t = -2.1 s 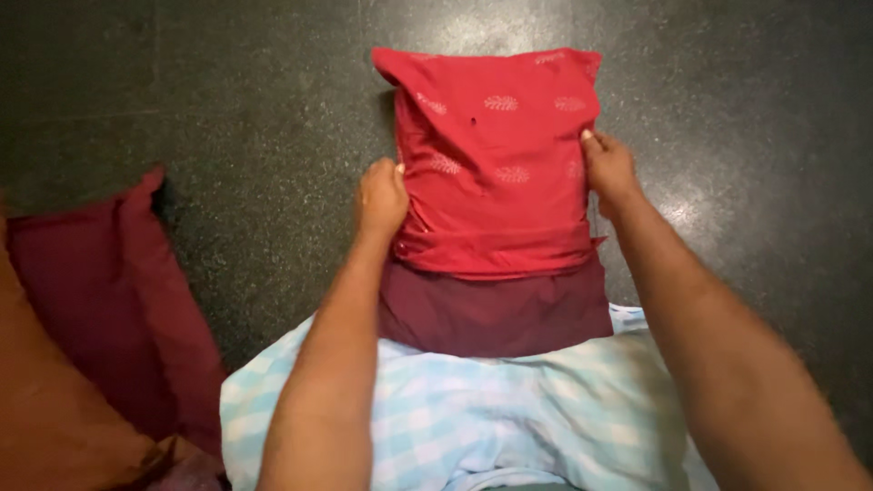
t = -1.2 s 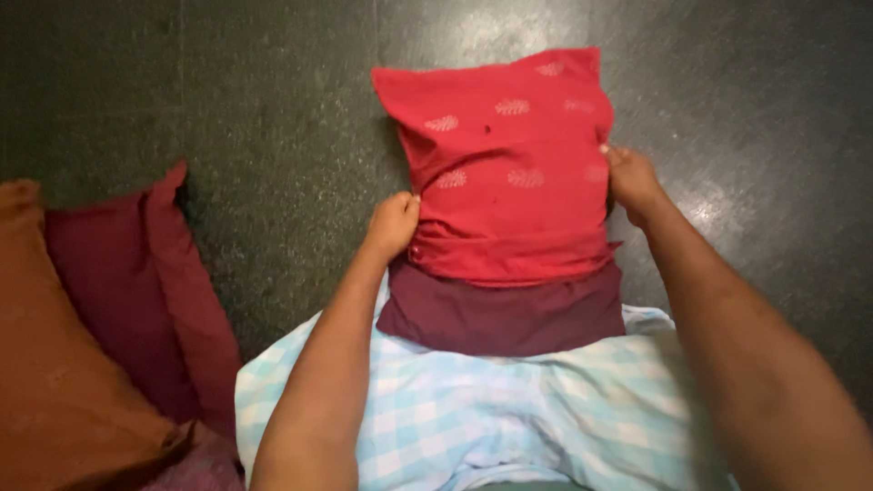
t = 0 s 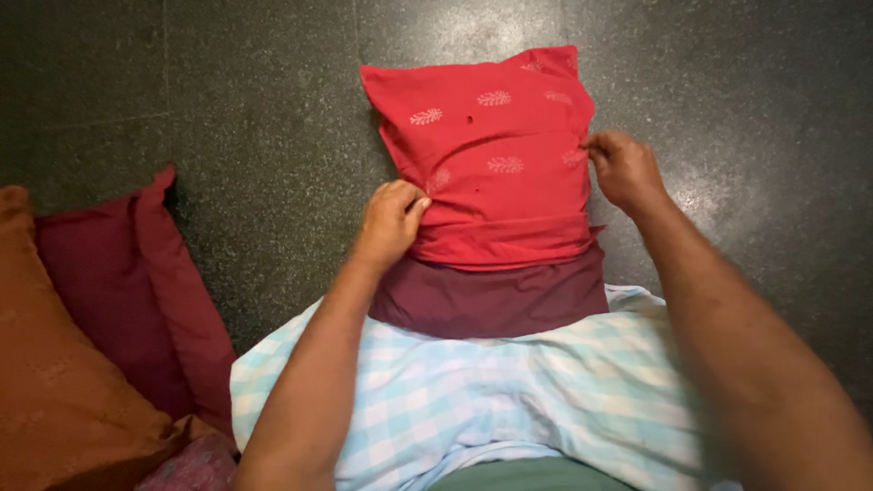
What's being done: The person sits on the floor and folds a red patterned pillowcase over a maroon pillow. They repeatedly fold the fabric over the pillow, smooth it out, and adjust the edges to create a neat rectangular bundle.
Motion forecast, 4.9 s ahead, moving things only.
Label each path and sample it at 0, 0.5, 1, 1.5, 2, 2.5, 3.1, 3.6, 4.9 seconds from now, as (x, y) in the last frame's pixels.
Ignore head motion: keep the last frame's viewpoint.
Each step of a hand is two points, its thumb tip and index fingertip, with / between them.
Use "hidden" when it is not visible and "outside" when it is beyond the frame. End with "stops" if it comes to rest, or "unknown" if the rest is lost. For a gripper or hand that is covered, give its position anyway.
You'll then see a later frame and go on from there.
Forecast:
red patterned pillowcase: (492, 158) (493, 166) (501, 160) (498, 160) (503, 161) (497, 163) (497, 168) (500, 153) (487, 96)
maroon pillow: (491, 282) (495, 287) (499, 281) (496, 279) (499, 282) (493, 285) (498, 288) (499, 275) (503, 251)
left hand: (427, 203)/(421, 204) (468, 221)/(455, 204) (470, 226)/(465, 221) (517, 205)/(509, 204) (495, 234)/(491, 234) (521, 182)/(500, 137) (495, 164)/(466, 121) (475, 159)/(442, 128) (449, 109)/(429, 98)
right hand: (591, 150)/(587, 145) (593, 167)/(591, 158) (601, 181)/(601, 175) (600, 178)/(599, 168) (588, 206)/(583, 203) (580, 151)/(586, 142) (547, 137)/(567, 109) (581, 140)/(574, 135) (487, 131)/(482, 112)

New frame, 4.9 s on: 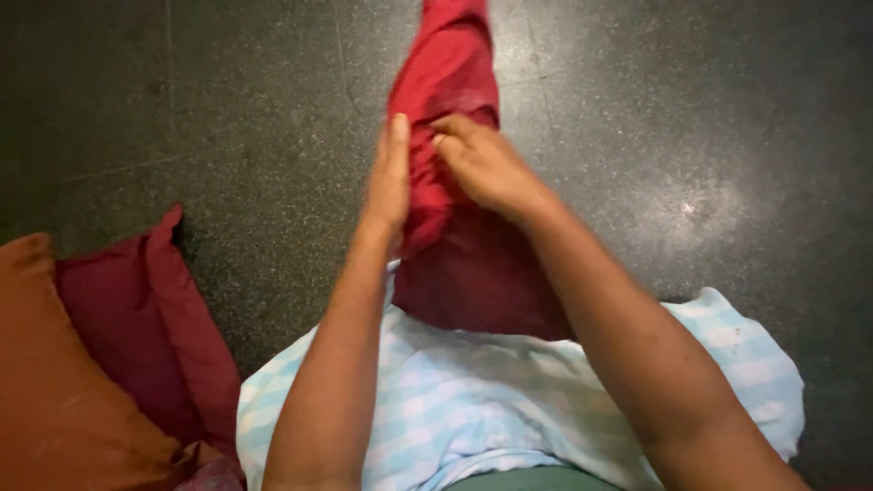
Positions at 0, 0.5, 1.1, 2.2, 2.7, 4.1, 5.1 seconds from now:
red patterned pillowcase: (439, 109) (392, 113) (397, 132) (446, 144) (447, 158) (461, 155) (462, 159)
maroon pillow: (467, 252) (415, 236) (423, 243) (456, 260) (454, 275) stops
left hand: (402, 123)/(390, 114) (363, 166)/(325, 145) (384, 210)/(377, 201) (449, 183)/(440, 183) (452, 227)/(446, 228) (497, 195)/(493, 209) (401, 184)/(370, 166)
right hand: (438, 141)/(437, 123) (482, 171)/(481, 161) (490, 163)/(482, 157) (493, 159)/(497, 151) (489, 199)/(492, 198) (530, 214)/(528, 205) (535, 180)/(532, 186)

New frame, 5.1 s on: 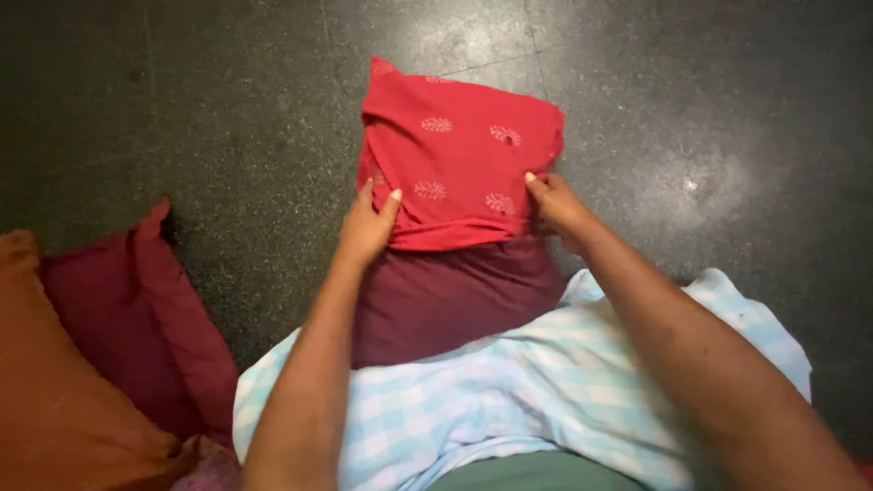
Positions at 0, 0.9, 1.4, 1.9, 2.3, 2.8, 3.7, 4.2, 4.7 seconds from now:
red patterned pillowcase: (457, 161) (444, 164) (446, 170) (440, 172) (439, 174) (447, 175) stops
maroon pillow: (453, 273) (459, 279) (463, 282) (461, 293) (459, 288) (466, 294) (474, 294) (467, 297) (471, 290)
left hand: (396, 188)/(365, 170) (374, 186)/(373, 184) (403, 211)/(396, 209) (406, 242)/(396, 243) (436, 217)/(428, 214) (442, 238)/(433, 240) (466, 153)/(439, 118) (446, 168)/(408, 135) (440, 156)/(409, 123)
right hand: (532, 180)/(530, 186) (455, 212)/(453, 183) (471, 197)/(494, 195) (480, 262)/(507, 265) (484, 222)/(489, 200) (504, 216)/(502, 214) (502, 229)/(502, 223) (433, 153)/(437, 118) (468, 151)/(474, 116)

